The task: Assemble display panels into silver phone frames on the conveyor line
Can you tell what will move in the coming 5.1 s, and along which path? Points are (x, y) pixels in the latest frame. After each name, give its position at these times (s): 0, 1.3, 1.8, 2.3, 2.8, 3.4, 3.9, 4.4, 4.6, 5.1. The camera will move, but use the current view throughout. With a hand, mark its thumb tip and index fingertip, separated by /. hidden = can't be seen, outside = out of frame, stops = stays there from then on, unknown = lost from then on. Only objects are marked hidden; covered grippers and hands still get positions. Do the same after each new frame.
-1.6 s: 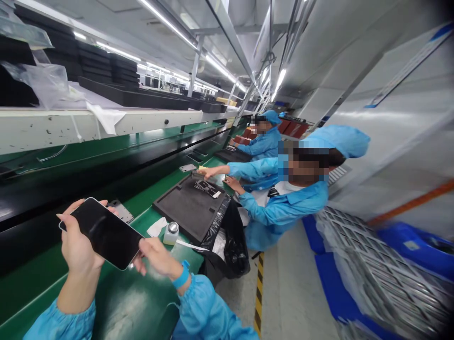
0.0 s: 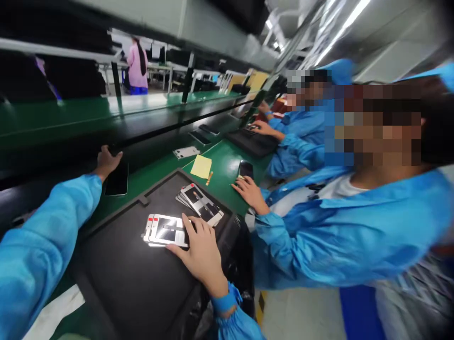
assembled phone with black screen: (117, 178) (36, 201) stops
silver phone frame: (187, 152) (33, 222) (25, 288) (47, 332) outside (77, 306) outside outside outside (41, 303)
phone display panel: (167, 230) (160, 221) (159, 220) hidden hidden hidden hidden hidden hidden hidden
left hand: (123, 153)/(115, 147) outside unknown
right hand: (166, 244)/(180, 217) (164, 233)/(176, 222) (159, 226)/(169, 219) unknown

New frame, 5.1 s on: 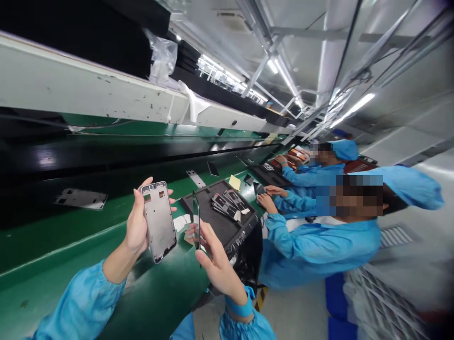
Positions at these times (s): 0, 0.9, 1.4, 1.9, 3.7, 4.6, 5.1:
silver phone frame: (158, 221) (156, 219) (163, 227) (153, 218) (133, 213) (189, 253) (199, 198)
phone display panel: (196, 230) (189, 231) (172, 224) (158, 217) (134, 213) (189, 254) (199, 198)
left hand: (138, 184)/(154, 178) (142, 200)/(148, 184) (166, 209)/(165, 193) (154, 196)/(163, 185) (121, 178)/(132, 167) unknown
right hand: (195, 251)/(193, 217) (185, 274)/(185, 227) (166, 260)/(174, 216) (154, 247)/(159, 213) (148, 267)/(143, 281) (233, 224)/(211, 246) (233, 204)/(234, 199)

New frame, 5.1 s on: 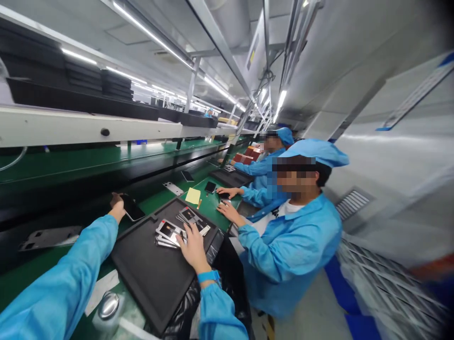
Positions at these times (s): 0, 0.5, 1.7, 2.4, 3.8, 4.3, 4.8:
silver phone frame: (132, 237) (154, 194) stops
silver phone frame: (174, 189) (174, 189) (181, 191) (124, 189) (33, 319) (24, 335) outside
phone display panel: (132, 237) (154, 194) stops
phone display panel: (172, 232) (173, 232) (173, 257) (179, 236) outside outside outside
right hand: (178, 235)/(182, 226) (176, 242)/(181, 229) (229, 204)/(227, 205) (178, 241)/(189, 241) unknown

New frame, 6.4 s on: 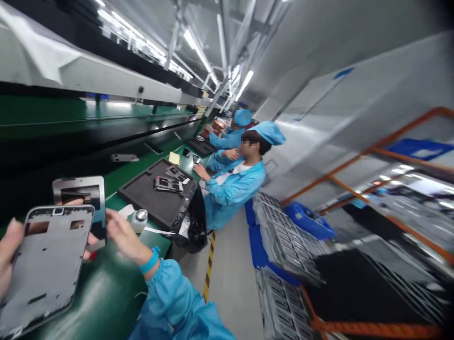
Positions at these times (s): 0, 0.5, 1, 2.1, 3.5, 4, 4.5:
silver phone frame: hidden outside outside outside (79, 275) (90, 269) (34, 264)
phone display panel: (84, 200) (149, 219) hidden (70, 253) (80, 275) (91, 269) (35, 264)
right hand: (102, 221)/(98, 230) (159, 228)/(124, 233) unknown

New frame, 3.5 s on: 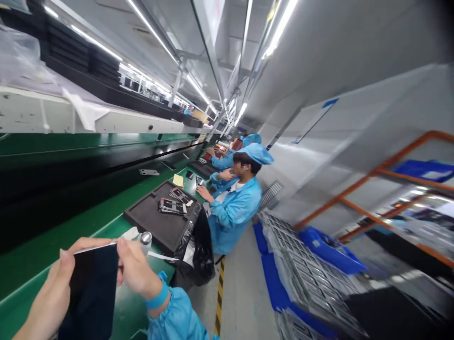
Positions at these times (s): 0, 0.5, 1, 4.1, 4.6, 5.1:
silver phone frame: (91, 291) (100, 286) (55, 277) (144, 179) stops
phone display panel: (92, 291) (100, 286) (56, 277) (144, 179) stops
phone display panel: (172, 206) (172, 206) (172, 206) (168, 212) (167, 214) (167, 217)
left hand: (70, 242)/(105, 242) (96, 251)/(104, 248) (45, 223)/(60, 222) (153, 167)/(148, 162) (170, 169)/(162, 158) (169, 164)/(159, 157)
right hand: (125, 235)/(101, 261) (112, 244)/(116, 264) (97, 278)/(98, 303) (175, 213)/(179, 201) unknown

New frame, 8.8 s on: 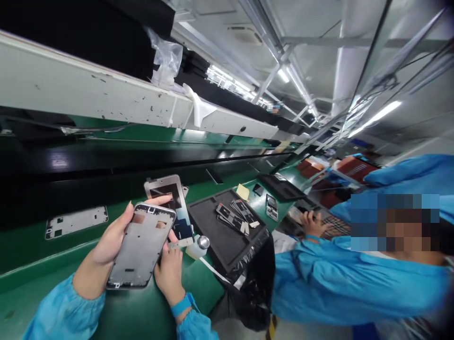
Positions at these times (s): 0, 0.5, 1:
silver phone frame: (142, 246) (160, 259) (163, 257)
phone display panel: (170, 203) (194, 226) (225, 249)
left hand: (137, 199)/(167, 196) (170, 218)/(185, 211) (156, 204)/(178, 203)
right hand: (154, 254)/(156, 241) (202, 245)/(187, 246) (233, 275)/(208, 242)

